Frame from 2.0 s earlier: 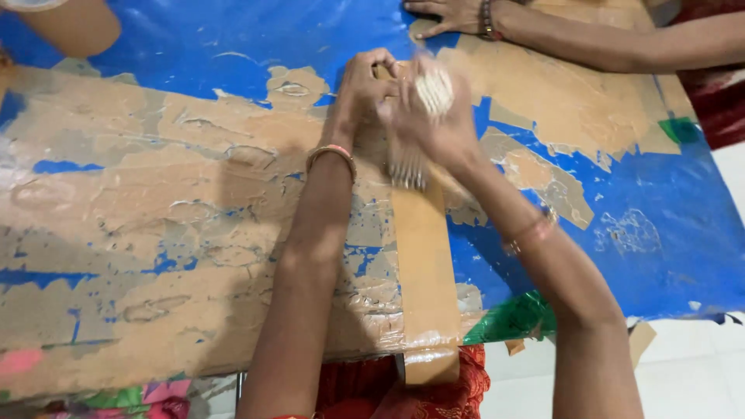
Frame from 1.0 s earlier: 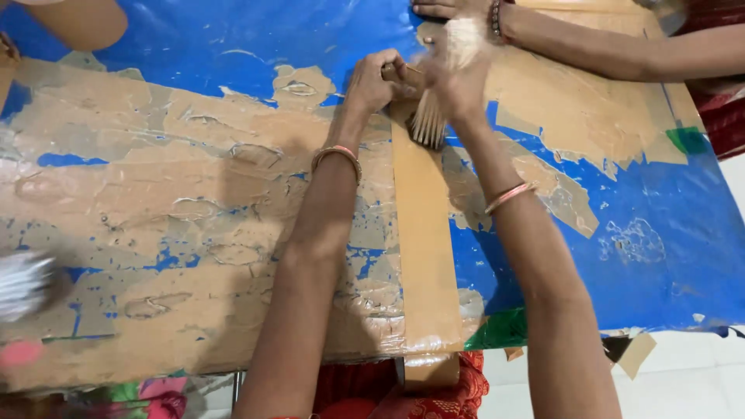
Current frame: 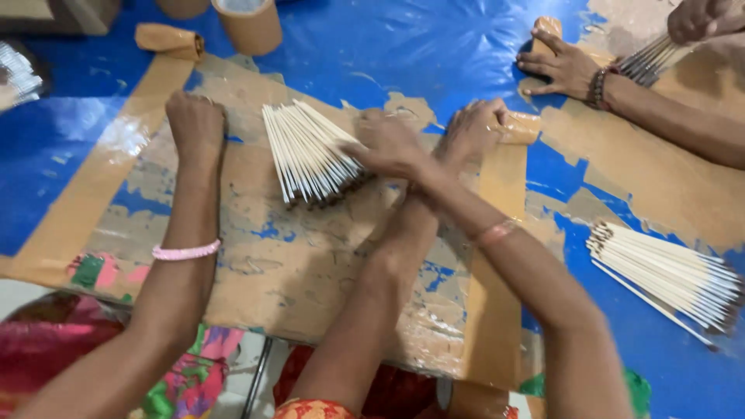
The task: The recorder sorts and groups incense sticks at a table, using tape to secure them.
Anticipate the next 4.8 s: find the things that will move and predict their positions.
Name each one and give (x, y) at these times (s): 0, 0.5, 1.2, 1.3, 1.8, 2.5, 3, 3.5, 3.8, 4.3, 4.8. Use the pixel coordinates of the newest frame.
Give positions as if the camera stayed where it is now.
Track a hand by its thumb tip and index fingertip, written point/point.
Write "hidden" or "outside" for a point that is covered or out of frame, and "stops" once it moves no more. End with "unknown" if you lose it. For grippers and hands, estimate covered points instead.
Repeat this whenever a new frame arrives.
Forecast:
bundle of pale sticks with dark tips: (314, 151) (344, 146) (567, 152) (579, 133) (563, 150) (556, 138) (580, 349) (586, 148) (541, 394) (532, 140) (603, 417)
rolled-up wad of brown tape: (514, 128) (531, 130) (494, 116) (493, 116) (491, 115) (490, 115) (507, 126) (502, 124) (506, 128) (511, 124) (516, 121)
left hand: (485, 124)/(480, 118) (228, 127)/(232, 133) (498, 131)/(496, 115) (496, 132)/(497, 120) (504, 131)/(500, 114) (501, 123)/(497, 116) (502, 135)/(494, 120) (501, 137)/(493, 122) (502, 134)/(494, 120) (501, 120)/(495, 117) (509, 131)/(504, 115)
right hand: (344, 150)/(361, 131) (322, 145)/(323, 129) (511, 91)/(538, 89) (514, 87)/(548, 77) (513, 123)/(551, 124) (522, 87)/(539, 94) (537, 334)/(565, 345) (534, 119)/(566, 127) (527, 395)/(538, 391) (489, 115)/(506, 110) (538, 416)/(560, 409)

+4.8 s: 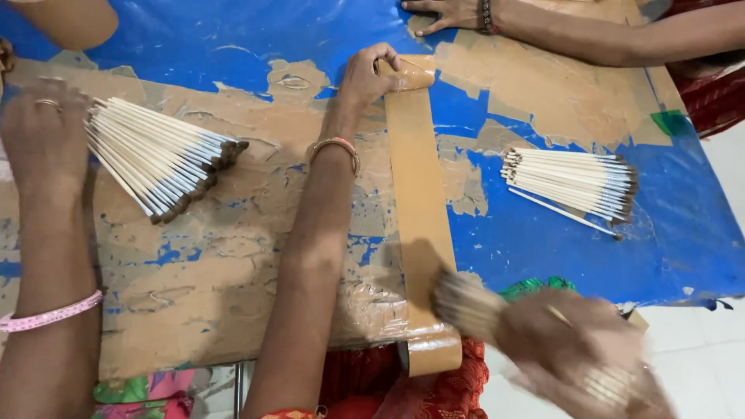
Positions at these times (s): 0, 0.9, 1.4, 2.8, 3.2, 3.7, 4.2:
bundle of pale sticks with dark tips: (530, 340) (398, 86) (359, 35) (398, 60) (420, 386) (382, 156) (406, 150)
rolled-up wad of brown tape: (406, 72) (377, 70) (388, 59) (354, 65) (367, 66) (366, 70) (372, 65)
left hand: (402, 84)/(392, 68) (398, 30)/(401, 8) outside (426, 73)/(415, 45) (450, 386)/(436, 373) (407, 167)/(403, 158) (433, 172)/(423, 152)
right hand: (477, 361)/(493, 348) (369, 77)/(383, 58) (389, 69)/(384, 49) (398, 71)/(394, 62) (382, 83)/(378, 52) (381, 88)/(381, 58) (385, 78)/(383, 54)

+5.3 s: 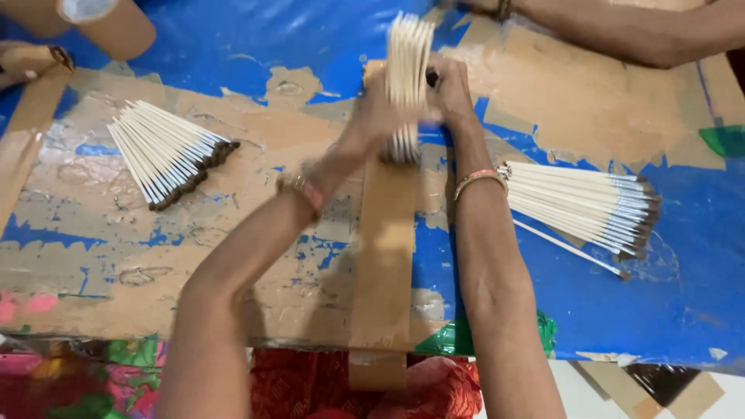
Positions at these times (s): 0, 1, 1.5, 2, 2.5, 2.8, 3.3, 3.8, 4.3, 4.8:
bundle of pale sticks with dark tips: (406, 88) (394, 85) (412, 130) (377, 266) (408, 56) (378, 348) (376, 139) (406, 141) (372, 264) (419, 57)
rolled-up wad of brown tape: (378, 74) (417, 78) (387, 72) (393, 69) (371, 63) (393, 65) (394, 67) (404, 70) (399, 72) (377, 62)
left hand: (431, 119)/(428, 94) (427, 88)/(420, 63) (440, 162)/(434, 141) (406, 279)/(389, 264) (434, 79)/(426, 51) (406, 338)/(407, 323) (407, 149)/(399, 133) (433, 167)/(429, 142) (398, 285)/(391, 260) (439, 90)/(435, 65)
right hand: (409, 87)/(412, 64) (418, 80)/(412, 63) (414, 80)/(411, 59) (409, 82)/(403, 53) (411, 71)/(410, 59) (409, 76)/(402, 48) (412, 76)/(405, 47) (418, 72)/(412, 55) (414, 83)/(408, 54) (418, 77)/(417, 60)

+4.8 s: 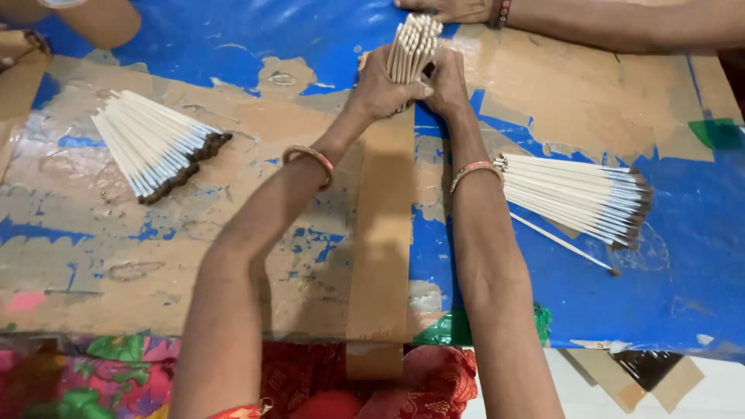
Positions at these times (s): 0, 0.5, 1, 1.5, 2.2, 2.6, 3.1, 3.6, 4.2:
bundle of pale sticks with dark tips: (411, 61) (339, 317) (407, 58) (289, 93) (278, 98) stops
rolled-up wad of brown tape: (368, 64) (387, 70) (393, 82) (398, 95) (391, 193) (387, 291) (390, 252) (400, 307) (413, 177)
roll of brown packing tape: (374, 361) (374, 361) (374, 361) (374, 361) (374, 361) (374, 361) (374, 361) (374, 361) (386, 385)
left hand: (429, 93)/(425, 69) (377, 342)/(357, 323) (411, 91)/(394, 54) (387, 57)/(351, 30) (383, 186)/(390, 176) (383, 271)/(386, 261) (376, 263)/(386, 246) (393, 325)/(393, 275) (398, 190)/(395, 157)
right hand: (408, 79)/(408, 64) (403, 79)/(397, 53) (403, 69)/(409, 56) (414, 104)/(412, 87) (409, 191)/(399, 173) (409, 281)/(410, 248) (399, 258)/(403, 236) (411, 350)/(400, 345) outside/(387, 400)

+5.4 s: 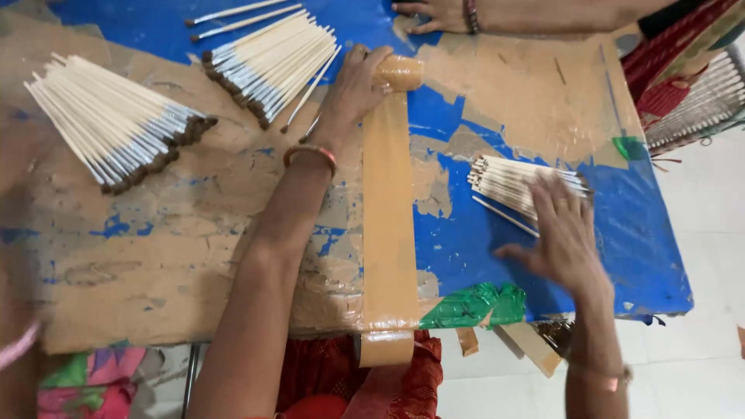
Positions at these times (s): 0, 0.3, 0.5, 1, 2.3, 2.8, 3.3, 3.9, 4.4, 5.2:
bundle of pale sticks with dark tips: (526, 186) (527, 204) (521, 200) (419, 106) (384, 256) (428, 72) (472, 364) (393, 108) (426, 210) (525, 171)
rolled-up wad of brown tape: (398, 73) (376, 71) (376, 73) (385, 77) (375, 57) (377, 54) (377, 62) (376, 52) (376, 59) (380, 79)
left hand: (384, 89)/(390, 46) (385, 97)/(381, 58) (394, 95)/(389, 54) (397, 101)/(398, 67) (399, 89)/(394, 56) (402, 92)/(395, 59) (399, 92)/(391, 59) (396, 86)/(390, 54) (394, 90)/(386, 56) (394, 93)/(394, 64)
right hand: (497, 257)/(527, 186) (505, 221)/(509, 183) (495, 199)/(505, 180) (419, 39)/(445, 36) (410, 254)/(433, 252) (421, 51)/(454, 60) (425, 37)/(401, 25) (396, 100)/(415, 84) (401, 27)/outside (452, 164)/(470, 132)

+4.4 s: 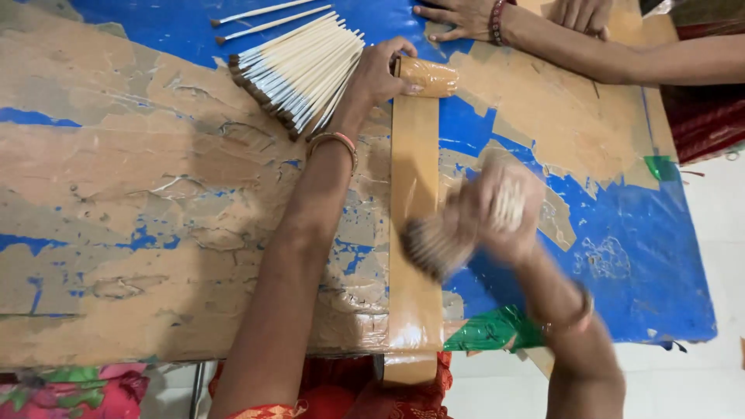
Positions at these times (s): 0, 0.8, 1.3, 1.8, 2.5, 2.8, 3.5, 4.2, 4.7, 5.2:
bundle of pale sticks with dark tips: (466, 230) (566, 188) (592, 163) (592, 163) (592, 163) (592, 163) hidden hidden hidden hidden
bundle of pale sticks with dark tips: (298, 71) (298, 71) (301, 46) (324, 44) (505, 113) (482, 89) (489, 99) (483, 84) (479, 74) (500, 339)
rolled-up wad of brown tape: (426, 77) (432, 99) (451, 71) (499, 70) (490, 98) (490, 98) (459, 62) (441, 65) stops
left hand: (418, 91)/(411, 55) (419, 95)/(420, 65) (439, 85)/(444, 40) (392, 104)/(395, 57) (450, 63)/(463, 29) (18, 62)/(19, 78) (443, 94)/(455, 68) (435, 82)/(427, 48) (432, 77)/(425, 48) (430, 79)/(422, 46)
right hand: (437, 31)/outside (481, 173)/(501, 140) (315, 25)/outside (338, 52)/(330, 38) (462, 122)/(471, 110) (449, 132)/(446, 113) (469, 4)/outside unknown

